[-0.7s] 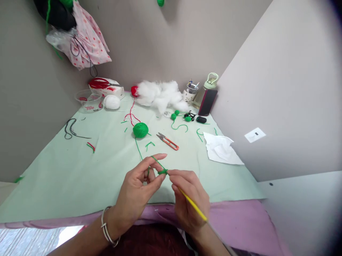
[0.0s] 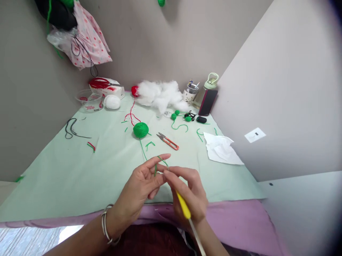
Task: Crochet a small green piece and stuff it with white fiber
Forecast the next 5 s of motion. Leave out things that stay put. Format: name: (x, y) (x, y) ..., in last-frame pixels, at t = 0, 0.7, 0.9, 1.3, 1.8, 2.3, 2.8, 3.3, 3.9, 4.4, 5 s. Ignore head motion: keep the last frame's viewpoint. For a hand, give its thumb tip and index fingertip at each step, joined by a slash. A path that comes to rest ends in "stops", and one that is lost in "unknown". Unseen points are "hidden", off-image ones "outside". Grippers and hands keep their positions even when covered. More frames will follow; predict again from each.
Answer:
yellow-handled crochet hook: (182, 203) (201, 171) (203, 185) (209, 181) (186, 198) (199, 170) (177, 207) (198, 180) (199, 172) (186, 205) (191, 193)
left hand: (172, 171)/(171, 157) (167, 172)/(168, 159) (166, 173)/(166, 159) (166, 167)/(168, 157) (169, 169)/(172, 158) (171, 173)/(171, 160) (171, 175)/(167, 157) (173, 174)/(170, 155) (170, 171)/(171, 160) (167, 174)/(165, 158) (171, 172)/(167, 155)
right hand: (173, 181)/(165, 174) (189, 169)/(180, 172) (183, 178)/(174, 175) (185, 175)/(176, 173) (175, 180)/(168, 173) (188, 167)/(179, 169) (172, 185)/(163, 177) (178, 174)/(170, 171) (183, 169)/(176, 169) (172, 186)/(163, 178) (173, 179)/(165, 174)

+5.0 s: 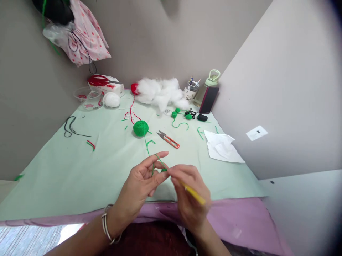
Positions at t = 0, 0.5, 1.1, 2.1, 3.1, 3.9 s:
yellow-handled crochet hook: (192, 192) (196, 177) (186, 204) (195, 174) (177, 207) (207, 177)
left hand: (171, 171)/(168, 153) (171, 171)/(171, 159) (169, 172)/(165, 155) (169, 172)/(170, 159) (171, 173)/(168, 156) (165, 165)/(168, 157)
right hand: (174, 178)/(166, 172) (180, 171)/(172, 171) (172, 184)/(163, 178) (181, 169)/(175, 169) (171, 183)/(162, 177) (187, 170)/(179, 169)

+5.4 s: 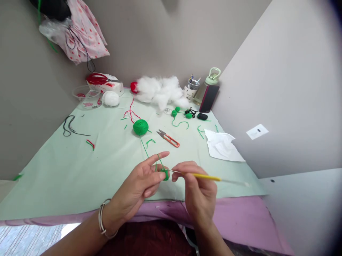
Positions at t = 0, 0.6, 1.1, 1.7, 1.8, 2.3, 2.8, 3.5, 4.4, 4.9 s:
yellow-handled crochet hook: (203, 176) (179, 196) (195, 188) (201, 167) (199, 168) (198, 165) (205, 187) (197, 177) (196, 164) (175, 207)
small green crochet piece: (165, 174) (162, 170) (164, 168) (159, 170) (163, 172) (166, 172) stops
left hand: (171, 171)/(171, 152) (169, 163)/(168, 151) (167, 162)/(169, 154) (164, 163)/(167, 153) (167, 167)/(168, 154) (167, 169)/(169, 157) (167, 170)/(167, 159) (170, 167)/(169, 155) (165, 166)/(169, 158) (170, 172)/(167, 154)
right hand: (186, 173)/(178, 171) (172, 176)/(162, 169) (178, 174)/(169, 167) (191, 163)/(183, 165) (188, 165)/(179, 167) (190, 163)/(181, 168) (183, 179)/(174, 178) (177, 169)/(169, 166) (187, 162)/(177, 166) (171, 186)/(163, 176)

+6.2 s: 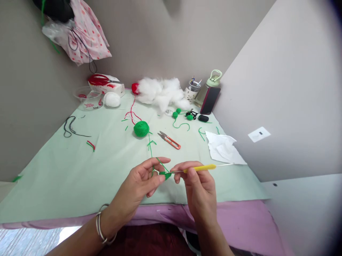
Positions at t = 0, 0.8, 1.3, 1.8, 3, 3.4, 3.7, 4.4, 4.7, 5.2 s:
yellow-handled crochet hook: (199, 169) (197, 179) (195, 173) (201, 187) (199, 173) (203, 185) (190, 204) (199, 176) (202, 174) (181, 210)
left hand: (167, 173)/(169, 161) (173, 175)/(172, 158) (170, 171)/(172, 159) (168, 174)/(167, 159) (170, 174)/(172, 159) (168, 174)/(168, 160) (170, 173)/(168, 158) (170, 175)/(166, 153) (173, 178)/(165, 151) (172, 177)/(162, 151)
right hand: (190, 167)/(179, 171) (179, 174)/(171, 173) (183, 168)/(175, 170) (180, 178)/(170, 175) (183, 170)/(175, 170) (183, 179)/(174, 178) (178, 185)/(168, 178) (185, 173)/(176, 173) (191, 172)/(180, 174) (173, 189)/(163, 180)

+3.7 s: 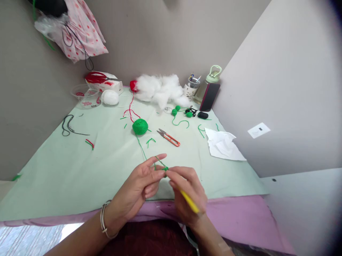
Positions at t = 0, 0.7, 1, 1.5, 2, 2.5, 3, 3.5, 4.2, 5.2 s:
yellow-handled crochet hook: (188, 198) (197, 171) (200, 169) (179, 205) (194, 183) (194, 171) (197, 167) (198, 184) (190, 189) (196, 189)
left hand: (168, 169)/(166, 155) (168, 171)/(164, 149) (171, 173)/(163, 148) (170, 173)/(161, 148) (171, 170)/(164, 148) (170, 169)/(170, 156) (170, 171)/(170, 154) (165, 170)/(164, 152) (172, 169)/(168, 152) (167, 170)/(166, 154)
right hand: (176, 181)/(165, 174) (183, 169)/(174, 169) (189, 167)/(178, 170) (171, 184)/(161, 175) (175, 174)/(166, 169) (179, 167)/(171, 168) (185, 163)/(177, 166) (179, 176)/(169, 176) (172, 176)/(165, 169) (176, 179)/(166, 173)

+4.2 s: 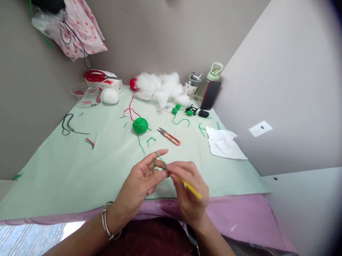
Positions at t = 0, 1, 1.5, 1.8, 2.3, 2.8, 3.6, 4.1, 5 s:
yellow-handled crochet hook: (191, 188) (197, 189) (197, 174) (185, 195) (197, 163) (190, 195) (200, 170) (202, 172) (181, 199)
right hand: (172, 175)/(165, 168) (177, 178)/(166, 173) (182, 168)/(174, 166) (174, 177)/(166, 169) (186, 162)/(177, 165) (177, 176)/(167, 171) (185, 167)/(176, 167) (185, 168)/(174, 169) (173, 180)/(166, 171)

